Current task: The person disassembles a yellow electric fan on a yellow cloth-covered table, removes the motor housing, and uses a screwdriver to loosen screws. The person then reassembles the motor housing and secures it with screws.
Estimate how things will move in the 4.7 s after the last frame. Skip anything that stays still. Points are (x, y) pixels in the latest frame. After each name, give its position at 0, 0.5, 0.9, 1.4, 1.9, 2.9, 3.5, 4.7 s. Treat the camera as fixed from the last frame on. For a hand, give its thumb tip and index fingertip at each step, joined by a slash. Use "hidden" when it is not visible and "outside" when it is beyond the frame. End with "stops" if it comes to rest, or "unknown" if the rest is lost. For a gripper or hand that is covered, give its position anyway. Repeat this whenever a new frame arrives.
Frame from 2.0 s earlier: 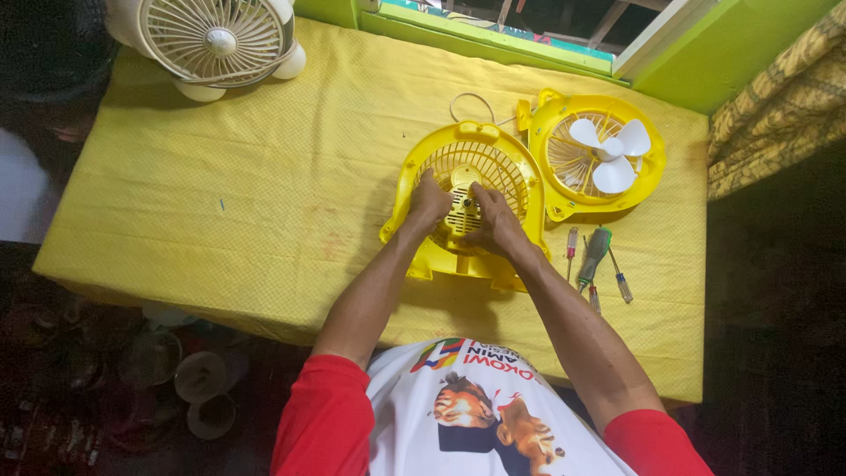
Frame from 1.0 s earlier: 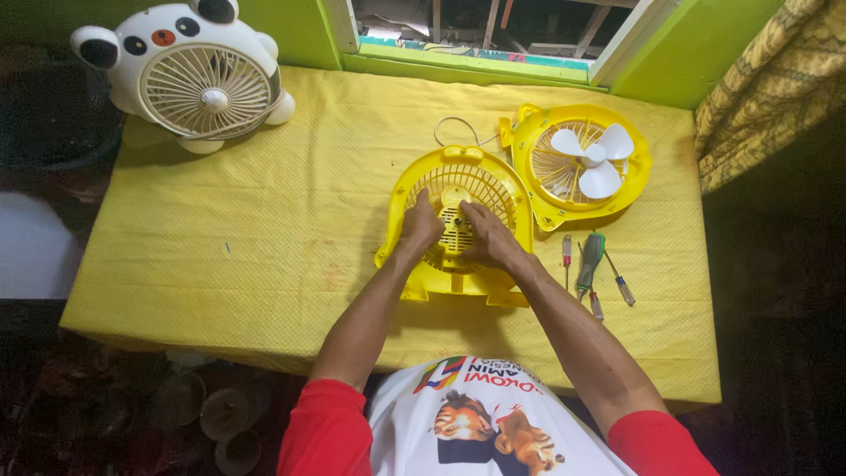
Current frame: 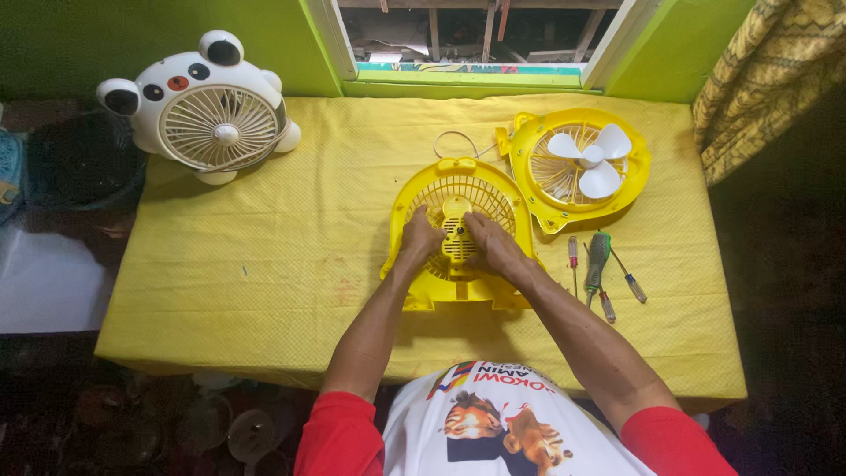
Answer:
left hand: (446, 231)/(422, 204) (446, 230)/(423, 202) (445, 235)/(423, 207) (446, 239)/(428, 213) (443, 240)/(433, 213) (443, 236)/(438, 207) (442, 239)/(432, 205) (439, 230)/(430, 214)
right hand: (467, 266)/(464, 215) (472, 264)/(467, 217) (476, 263)/(469, 226) (477, 270)/(475, 239) (478, 270)/(474, 237) (476, 265)/(474, 222) (472, 262)/(469, 218) (465, 257)/(470, 210)

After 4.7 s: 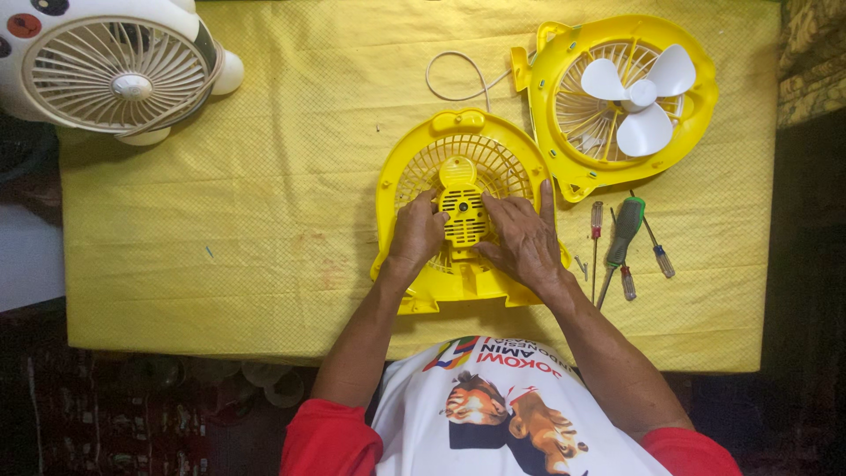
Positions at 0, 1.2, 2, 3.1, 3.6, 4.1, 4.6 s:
yellow fan rear housing with grille: (463, 209) (463, 209) (463, 224) (466, 216) (467, 226) (471, 254) (471, 254)
yellow slotted motor cover: (461, 210) (461, 218) (463, 227) (464, 214) (465, 219) (467, 231) (458, 231)
left hand: (446, 215)/(434, 191) (461, 250)/(446, 189) (459, 244)/(442, 192) (444, 182)/(441, 173) (459, 232)/(455, 183) (475, 236)/(463, 191) (564, 285)/(560, 276)
right hand: (479, 253)/(486, 195) (478, 257)/(484, 204) (497, 197)/(494, 184) (480, 186)/(472, 176) (496, 189)/(493, 174) (600, 223)/(596, 208) (595, 272)/(597, 263)

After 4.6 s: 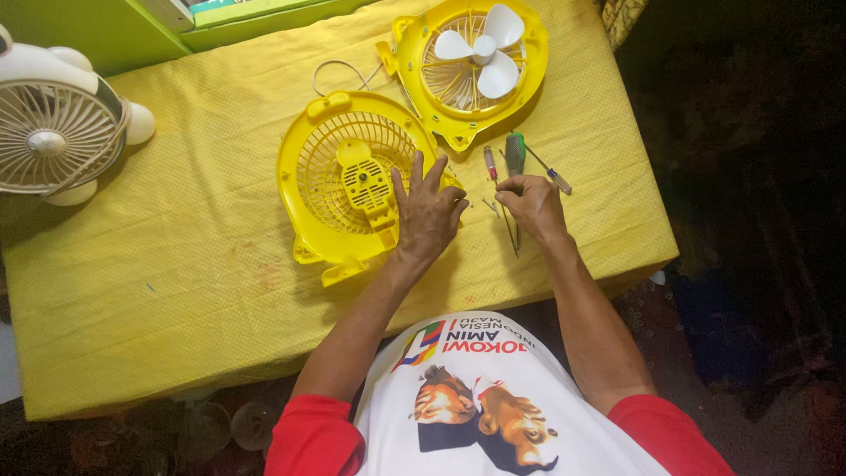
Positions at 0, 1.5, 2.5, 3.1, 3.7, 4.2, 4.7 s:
yellow slotted motor cover: (365, 182) (365, 182) (386, 183) stops
long metal screw: (488, 204) (494, 184) (404, 171) (397, 179) stops
left hand: (467, 206)/(461, 199) (465, 204)/(459, 197) (382, 195)/(362, 164) (398, 211)/(363, 158) stops
right hand: (498, 193)/(500, 187) (494, 185)/(494, 186) (408, 170)/(403, 163) (403, 180)/(398, 172) stops

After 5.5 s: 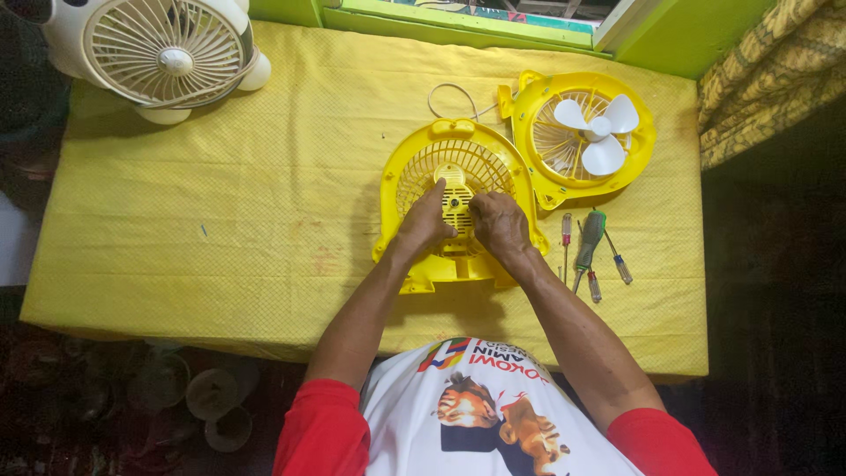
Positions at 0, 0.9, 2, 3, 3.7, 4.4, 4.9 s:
long metal screw: (559, 272) (559, 272) (559, 272) (559, 272) (576, 254) (594, 235) (514, 217)
left hand: (454, 235)/(440, 179) (455, 235)/(440, 177) (457, 242)/(441, 177) (525, 239)/(518, 227) (556, 274)/(550, 275) (542, 242)/(546, 228) (449, 227)/(458, 171)
right hand: (473, 209)/(474, 208) (470, 210)/(473, 209) (472, 206)/(472, 205) (571, 251)/(573, 245) (558, 272)/(561, 261) (596, 233)/(597, 231) (515, 216)/(517, 205)

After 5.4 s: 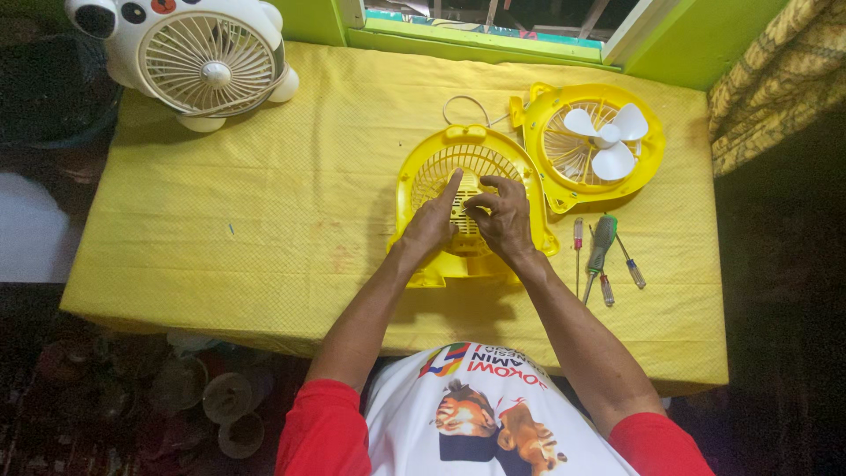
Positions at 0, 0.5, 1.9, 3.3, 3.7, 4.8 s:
left hand: (449, 226)/(454, 169) (445, 220)/(451, 167) (445, 219)/(449, 166) (444, 218)/(438, 172) (460, 223)/(439, 170) (520, 233)/(516, 227)
right hand: (471, 209)/(470, 204) (460, 213)/(457, 209) (457, 220)/(455, 214) (518, 201)/(518, 193) (508, 218)/(510, 209) (542, 258)/(544, 256)

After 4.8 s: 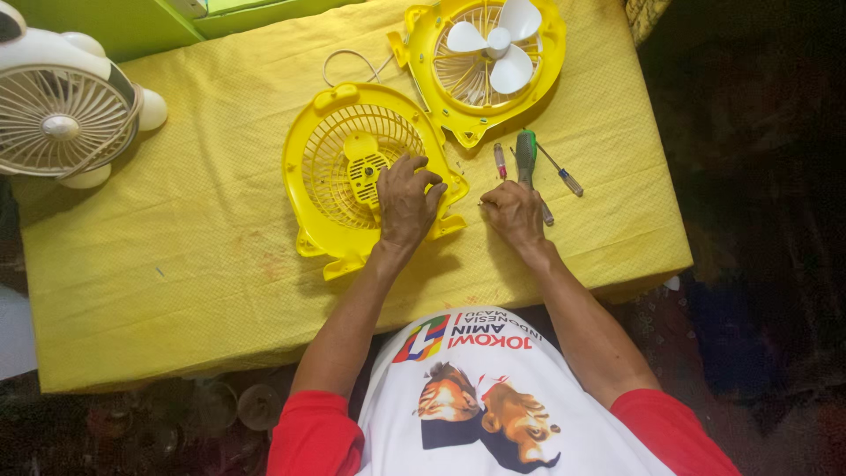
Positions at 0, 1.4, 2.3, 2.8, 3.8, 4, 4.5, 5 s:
yellow slotted motor cover: (366, 173) (366, 173) (366, 173) (366, 173) (366, 173) (366, 173) (384, 177) (379, 172)
small metal screw: (480, 204) (431, 181) (419, 191) (413, 193) (411, 187) (413, 177) (384, 138) (374, 134)
left hand: (442, 190)/(436, 185) (408, 194)/(396, 157) (415, 197)/(398, 154) (407, 196)/(391, 161) (402, 190)/(398, 163) (399, 184)/(382, 157) (398, 191)/(363, 152) (400, 193)/(367, 162)
right hand: (483, 202)/(485, 200) (440, 186)/(435, 177) (427, 197)/(420, 187) (416, 198)/(416, 188) (414, 191)/(414, 182) (418, 181)/(418, 173) (389, 143)/(390, 137) (378, 136)/(379, 130)

